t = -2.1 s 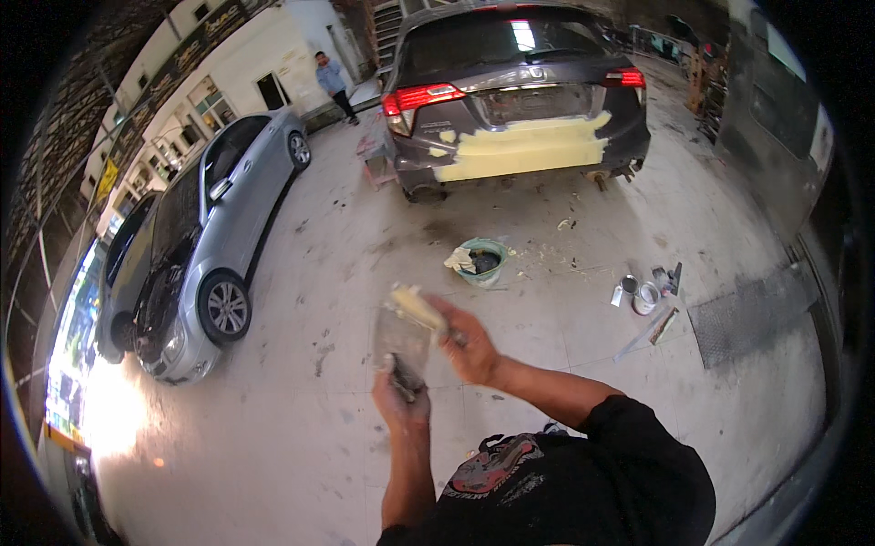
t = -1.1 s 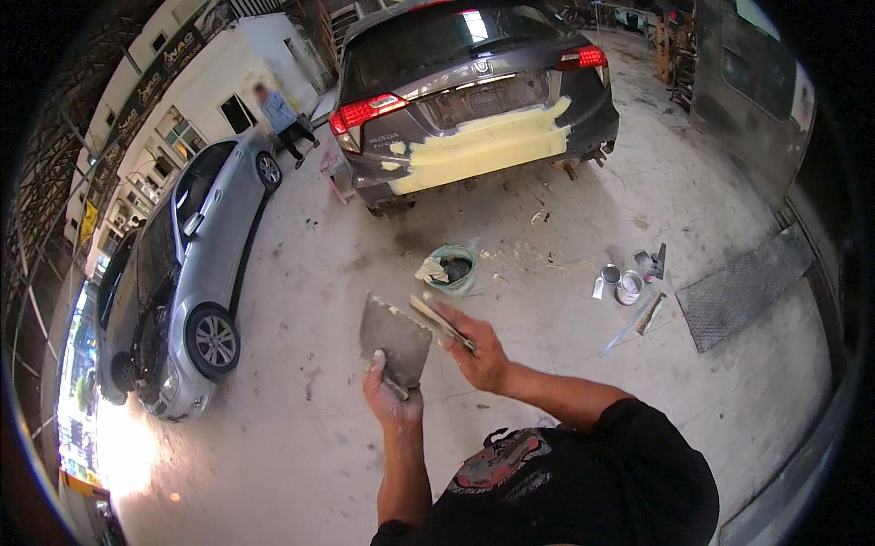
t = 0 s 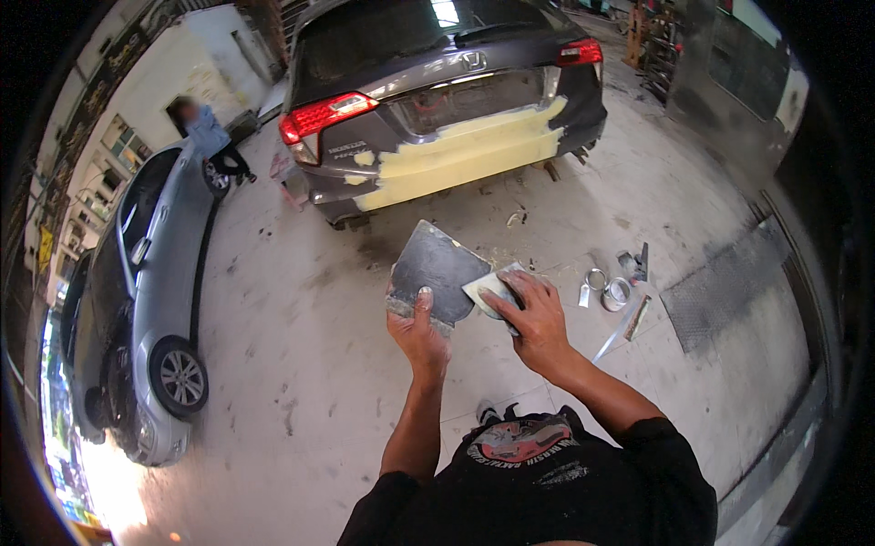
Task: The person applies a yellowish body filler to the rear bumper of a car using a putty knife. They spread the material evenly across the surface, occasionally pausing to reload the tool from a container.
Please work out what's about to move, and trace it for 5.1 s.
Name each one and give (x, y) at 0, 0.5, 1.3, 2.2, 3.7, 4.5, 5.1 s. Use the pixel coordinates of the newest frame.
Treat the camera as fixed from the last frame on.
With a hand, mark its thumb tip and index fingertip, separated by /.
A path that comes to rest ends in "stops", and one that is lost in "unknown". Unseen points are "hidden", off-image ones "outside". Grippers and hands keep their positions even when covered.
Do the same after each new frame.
wide dark metal scraper: (436, 273) (445, 279) (547, 255) (557, 258) (517, 258) stops
small filler-coated putty knife: (495, 291) (528, 263) (557, 237) (569, 250) (523, 248) stops
left hand: (426, 290)/(407, 269) (416, 285)/(420, 273) (522, 279)/(507, 274) (483, 160)/(478, 142) (497, 152)/(487, 132) (458, 151)/(438, 141) (445, 157)/(422, 151)
right hand: (513, 318)/(487, 292) (539, 309)/(537, 298) (558, 250)/(554, 241) (566, 252)/(568, 251) (522, 254)/(525, 249) stops

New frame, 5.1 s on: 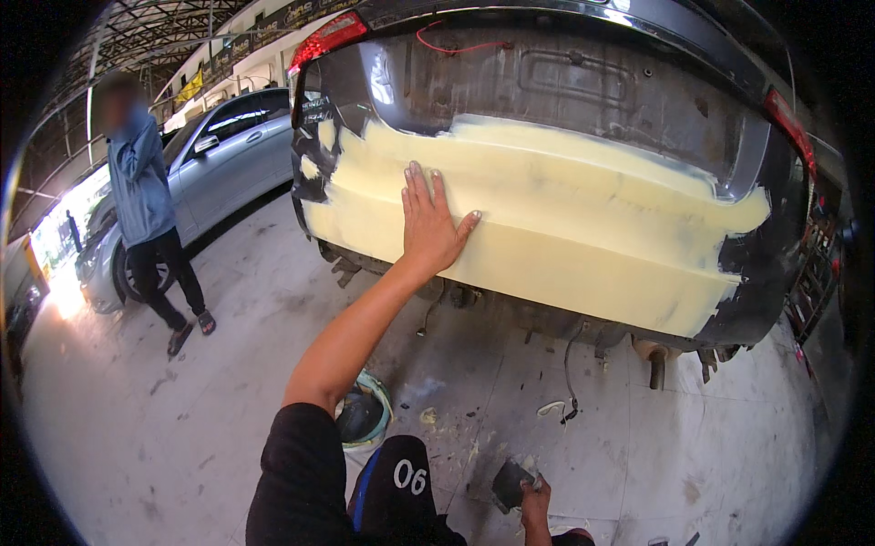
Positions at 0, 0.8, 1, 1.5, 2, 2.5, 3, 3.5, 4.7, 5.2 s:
wide dark metal scraper: (510, 485) (501, 482) (497, 478) (493, 472) (486, 476) (494, 484) (499, 492) (495, 487) (485, 464) (495, 473)
small filler-coated putty knife: (532, 474) (521, 472) (516, 466) (511, 460) (505, 463) (513, 471) (517, 478) (519, 479) (498, 449) (512, 458)
left hand: (474, 212)/(431, 172) (591, 261)/(569, 200) (621, 273)/(609, 210) (665, 285)/(662, 220) (615, 236)/(621, 182) (442, 171)/(413, 129) (423, 160)/(385, 131) (566, 203)/(559, 154) (669, 266)/(689, 217) (528, 215)/(527, 161)
right hand: (521, 483)/(532, 472) (511, 480)/(520, 470) (508, 476)/(519, 469) (505, 470)/(515, 465) (497, 474)/(509, 467) (505, 480)/(517, 472) (511, 490)/(522, 480) (505, 483)/(518, 474) (493, 461)/(503, 452) (505, 471)/(516, 460)

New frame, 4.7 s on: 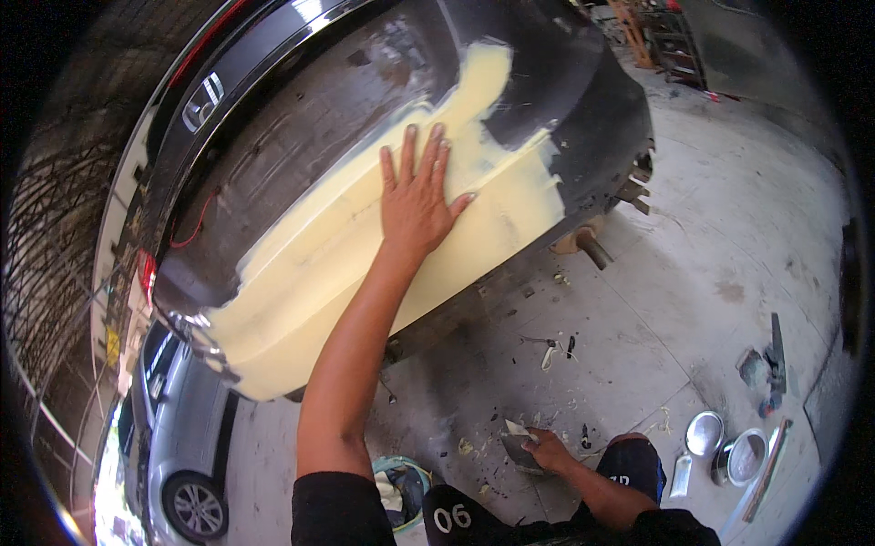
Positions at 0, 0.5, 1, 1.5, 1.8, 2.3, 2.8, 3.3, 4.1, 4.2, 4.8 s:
wide dark metal scraper: (521, 450) (542, 447) (559, 449) (561, 445) (560, 447) (551, 451) (534, 445) (483, 416) (507, 414) (511, 427) (519, 431)
small filler-coated putty knife: (521, 431) (545, 425) (563, 427) (567, 422) (566, 425) (559, 432) (558, 416) (545, 408) (491, 426) (518, 408) (532, 419)
left hand: (474, 194)/(449, 141) (341, 275)/(306, 242) (282, 308)/(241, 302) (276, 311)/(238, 311) (284, 310)/(246, 308) (397, 315)/(364, 274) (511, 443)/(509, 433) (474, 427)/(478, 423) (507, 437)/(509, 429) (507, 443)/(508, 434) (539, 459)/(505, 424)
right hand: (523, 444)/(529, 429) (546, 440)/(550, 423) (562, 441)/(567, 425) (566, 438)/(571, 423) (563, 439)/(568, 421) (555, 441)/(562, 428) (557, 421)/(561, 416) (543, 414)/(548, 399) (502, 432)/(490, 413) (520, 415)/(514, 398) (526, 429)/(527, 413)

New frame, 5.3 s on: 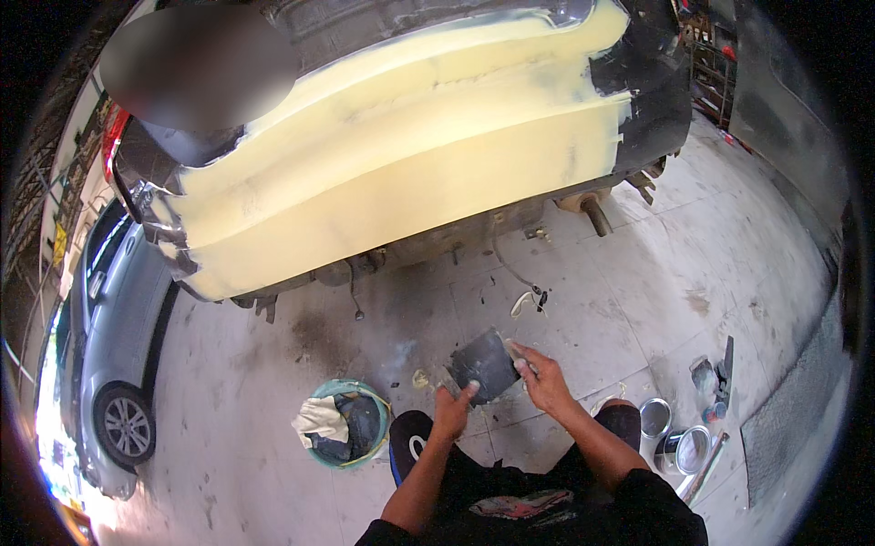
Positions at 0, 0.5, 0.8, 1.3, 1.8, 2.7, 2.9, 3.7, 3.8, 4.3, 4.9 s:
wide dark metal scraper: (483, 366) (492, 371) (524, 384) (574, 383) (580, 378) (579, 375) (579, 375) (584, 377) (589, 372) (577, 353) (575, 376)
small filler-coated putty knife: (520, 356) (537, 366) (563, 386) (603, 385) (607, 384) (607, 378) (607, 379) (614, 385) (622, 384) (623, 357) (596, 365)
left hand: (476, 386)/(473, 378) (478, 383)/(481, 376) (489, 353)/(479, 332) (427, 215)/(406, 166) (364, 228)/(327, 192) (379, 190)/(333, 156) (396, 183)/(350, 147) (570, 378)/(565, 371) (571, 371)/(566, 369) (561, 366)/(563, 350) (559, 410)/(577, 364)
right hand: (518, 365)/(514, 348) (535, 373)/(532, 358) (547, 388)/(544, 376) (589, 388)/(593, 377) (598, 383)/(600, 374) (595, 379)/(603, 371) (594, 380)/(597, 369) (607, 380)/(607, 375) (615, 381)/(617, 374) (622, 361)/(621, 349) (591, 377)/(594, 367)

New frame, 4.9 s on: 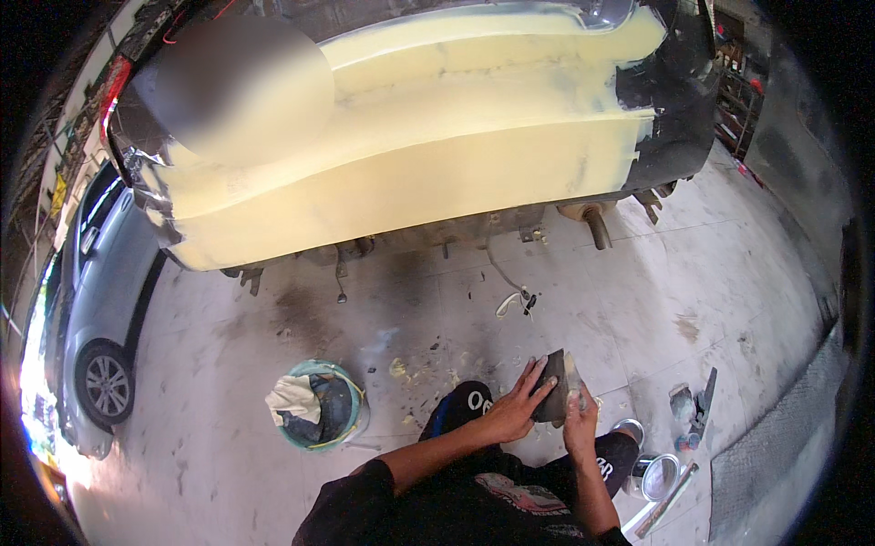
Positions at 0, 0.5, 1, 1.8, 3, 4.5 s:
wide dark metal scraper: (551, 389) (559, 402) (550, 408) stops
small filler-coated putty knife: (574, 381) (589, 387) (580, 393) (582, 402) (583, 408) (576, 400)
left hand: (531, 420)/(554, 378) (403, 284)/(359, 254) (347, 209)/(289, 197) (445, 213)/(404, 168) (474, 241)/(484, 206) (412, 261)/(415, 228)
right hand: (567, 393)/(571, 382) (577, 401)/(587, 387) (570, 410)/(576, 395) (571, 414)/(577, 400) (571, 418)/(577, 406) (565, 412)/(570, 400)

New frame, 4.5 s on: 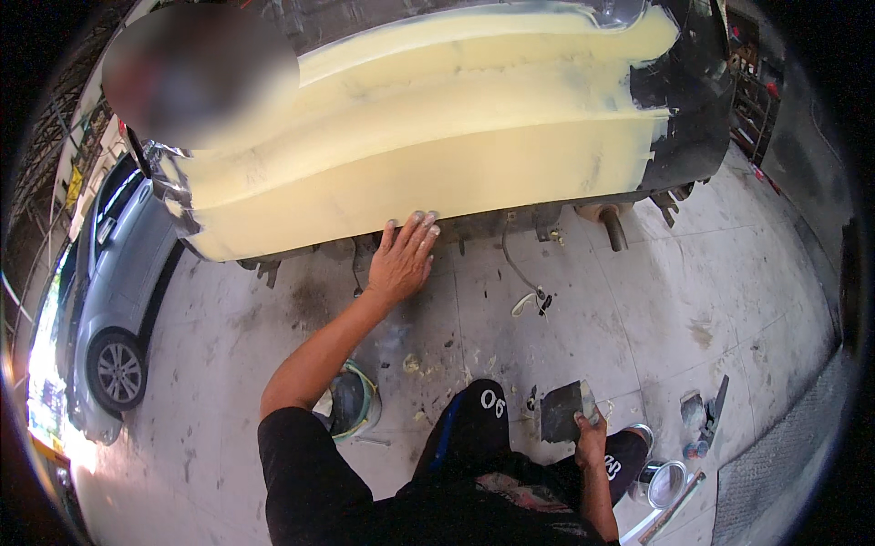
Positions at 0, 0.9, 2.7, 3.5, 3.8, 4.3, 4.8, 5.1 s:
left hand: (431, 256)/(435, 223) (450, 230)/(425, 192) (469, 244)/(436, 204) (515, 220)/(504, 174) (511, 247)/(509, 205) (530, 232)/(541, 197) (461, 249)/(457, 215) (495, 244)/(498, 207)

